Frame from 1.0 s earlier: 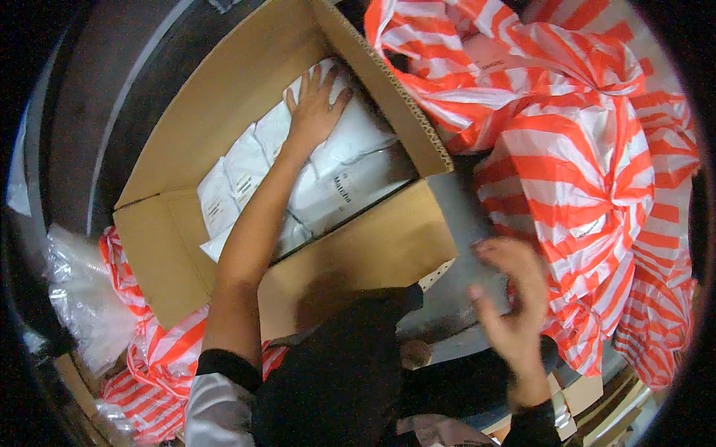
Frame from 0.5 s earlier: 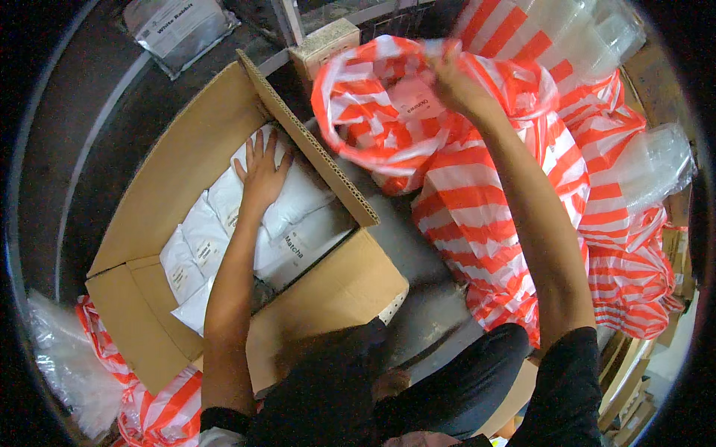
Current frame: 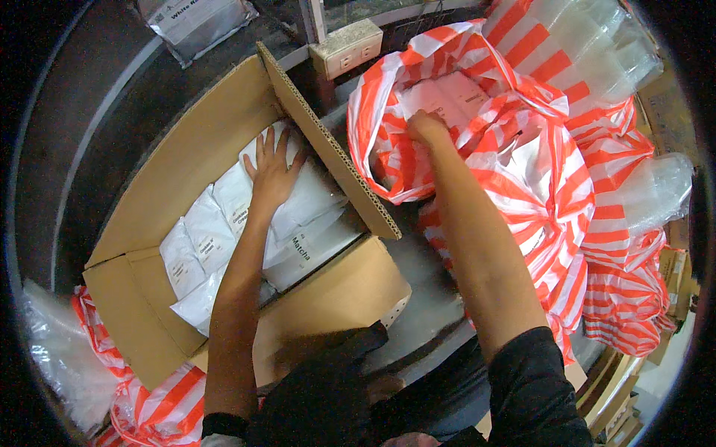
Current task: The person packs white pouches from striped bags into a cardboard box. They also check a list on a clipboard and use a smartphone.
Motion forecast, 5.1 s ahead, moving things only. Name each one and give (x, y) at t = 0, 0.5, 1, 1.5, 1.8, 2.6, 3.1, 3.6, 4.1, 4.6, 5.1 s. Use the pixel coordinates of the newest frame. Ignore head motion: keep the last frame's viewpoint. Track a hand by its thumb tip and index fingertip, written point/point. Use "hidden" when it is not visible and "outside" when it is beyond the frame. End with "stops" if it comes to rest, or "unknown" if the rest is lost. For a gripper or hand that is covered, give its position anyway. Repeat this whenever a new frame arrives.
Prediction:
white Matcha pouch: hidden (389, 105) (531, 82) (421, 127) (370, 232) (222, 266) (233, 224) stops
open red-and-white striped plastic bag: (431, 106) (401, 106) (422, 121) (422, 121) (422, 121) (422, 121) (422, 121) (422, 121) (440, 132) (450, 150) (422, 136)
left hand: (301, 156)/(283, 133) (293, 157)/(275, 135) (246, 132)/(240, 117) (341, 292)/(308, 181) (257, 337)/(203, 242) (207, 280)/(203, 262) (214, 220)/(186, 206) (252, 211)/(234, 188) (396, 236)/(411, 212) (426, 281)/(428, 258) (414, 287)/(421, 271)
right hand: (405, 129)/(413, 129) (405, 124)/(411, 112) (574, 97)/(585, 83) (477, 193)/(498, 142) (396, 319)/(411, 253) (503, 411)/(472, 377) (449, 398)/(415, 358) (470, 204)/(475, 165) (444, 209)/(437, 192) (493, 122)/(492, 109) (432, 189)/(429, 170)

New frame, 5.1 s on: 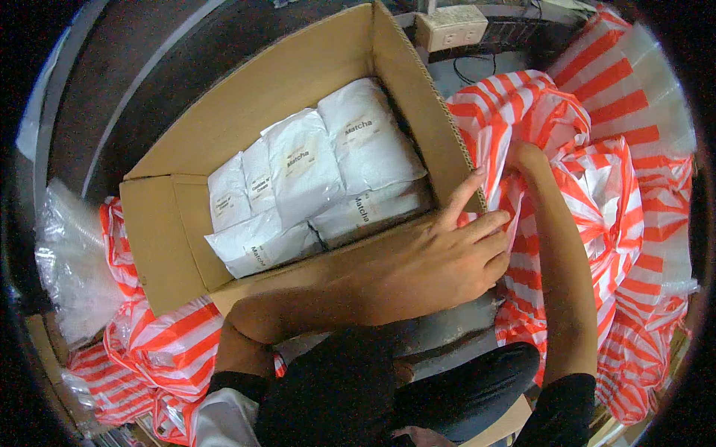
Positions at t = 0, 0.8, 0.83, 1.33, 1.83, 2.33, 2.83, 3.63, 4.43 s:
white Matcha pouch: hidden hidden hidden (599, 142) (545, 395) (532, 303) (221, 185) (259, 189) hidden
open red-and-white striped plastic bag: (517, 129) (513, 127) (519, 129) (509, 109) stops
left hand: (484, 271)/(494, 257) (496, 268)/(498, 260) (497, 267)/(499, 260) (492, 266)/(527, 237) (507, 403)/(552, 351) (477, 355)/(510, 269) (186, 206)/(210, 191) (234, 164)/(220, 157) (487, 236)/(510, 213)
right hand: (506, 186)/(506, 168) (497, 139)/(501, 135) (498, 136)/(502, 132) (637, 144)/(638, 132) (594, 391)/(625, 343) (603, 306)/(608, 278) (620, 331)/(607, 288) (583, 341)/(579, 320) (532, 430)/(539, 427)

